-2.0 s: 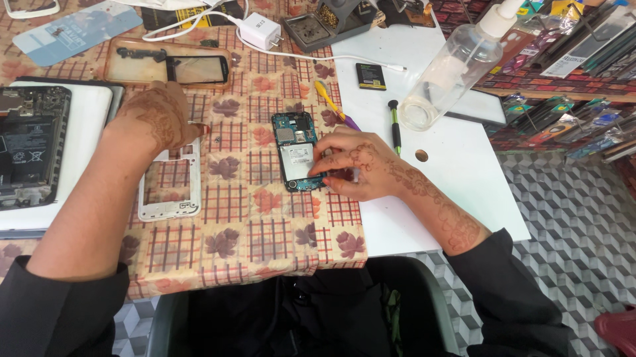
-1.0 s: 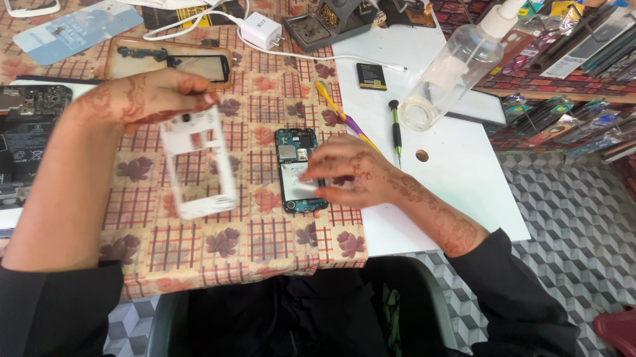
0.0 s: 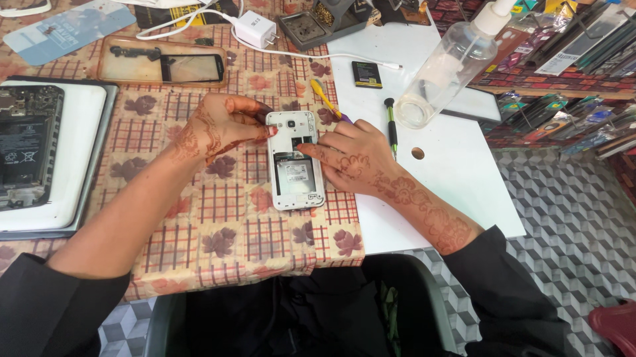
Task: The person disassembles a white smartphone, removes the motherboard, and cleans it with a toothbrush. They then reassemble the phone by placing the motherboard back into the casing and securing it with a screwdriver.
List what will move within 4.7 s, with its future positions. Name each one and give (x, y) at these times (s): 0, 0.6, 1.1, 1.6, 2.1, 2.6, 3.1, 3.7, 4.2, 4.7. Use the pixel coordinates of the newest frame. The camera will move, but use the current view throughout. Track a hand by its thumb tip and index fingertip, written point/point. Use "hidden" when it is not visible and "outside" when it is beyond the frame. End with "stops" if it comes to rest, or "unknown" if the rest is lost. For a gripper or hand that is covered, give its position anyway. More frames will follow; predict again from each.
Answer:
smartphone body with blue motherboard: (296, 168) (298, 167) (299, 170) (298, 170) (298, 171) (293, 182) (290, 186) (305, 180) (310, 177) (312, 177)
white phone back frame: (295, 160) (298, 163) (299, 165) (298, 166) (298, 166) (292, 177) (290, 181) (305, 175) (310, 172) (313, 172)
left hand: (271, 131)/(270, 115) (275, 137)/(269, 121) (283, 168)/(278, 118) (287, 162)/(281, 118) (289, 162)/(273, 126) (278, 181)/(263, 134) (275, 182)/(265, 132) (291, 177)/(286, 119) (300, 157)/(306, 135) (301, 155)/(304, 139)
right hand: (324, 158)/(301, 148) (329, 160)/(305, 150) (320, 166)/(307, 159) (316, 163)/(309, 154) (313, 157)/(308, 140) (309, 170)/(301, 130) (311, 168)/(304, 127) (325, 142)/(324, 118) (329, 135)/(331, 114) (330, 135)/(333, 110)

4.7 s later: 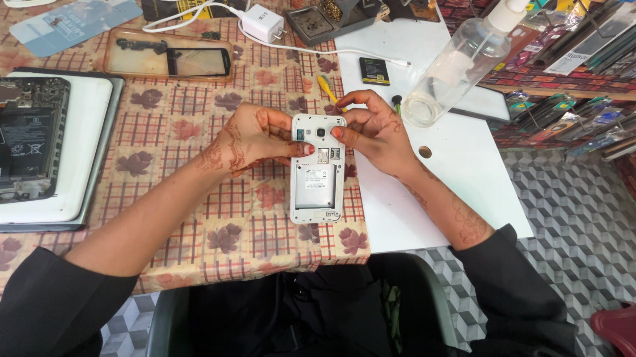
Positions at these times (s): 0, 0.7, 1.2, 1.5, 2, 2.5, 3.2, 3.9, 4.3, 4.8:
smartphone body with blue motherboard: (317, 174) (319, 174) (322, 175) (313, 163) (320, 129) (318, 124) (313, 113) (297, 130) (298, 145) (298, 143)
white phone back frame: (318, 169) (320, 168) (323, 169) (314, 157) (321, 124) (319, 118) (312, 107) (296, 127) (297, 141) (297, 140)
green and black screwdriver: (397, 106) (397, 106) (397, 106) (397, 106) (397, 106) (397, 106) (397, 106) (389, 102) (384, 93) (367, 88)
left hand: (307, 151)/(310, 135) (309, 153)/(312, 138) (310, 156)/(310, 144) (303, 138)/(305, 126) (304, 154)/(304, 147) (300, 143)/(304, 137) (302, 162)/(311, 139) (288, 150)/(285, 139) (275, 135)/(259, 134) (218, 144)/(210, 121)
right hand: (336, 132)/(339, 106) (335, 141)/(323, 128) (341, 142)/(328, 129) (332, 155)/(319, 141) (328, 155)/(322, 140) (328, 152)/(320, 136) (330, 156)/(323, 129) (383, 123)/(394, 107) (392, 118)/(389, 96) (372, 98)/(406, 63)

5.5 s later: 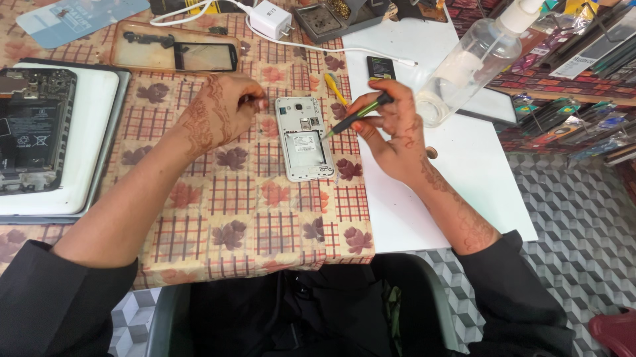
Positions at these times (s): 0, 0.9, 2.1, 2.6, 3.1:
green and black screwdriver: (358, 115) (315, 133) (311, 140) (314, 136) (315, 134)
left hand: (254, 105)/(263, 103) (270, 108)/(276, 78) (266, 115)/(270, 96) (262, 130)/(263, 113) (256, 124)/(260, 109)
right hand: (356, 125)/(373, 84) (332, 146)/(348, 145) (322, 158)/(332, 154) (326, 152)/(340, 150) (328, 149)/(341, 147)

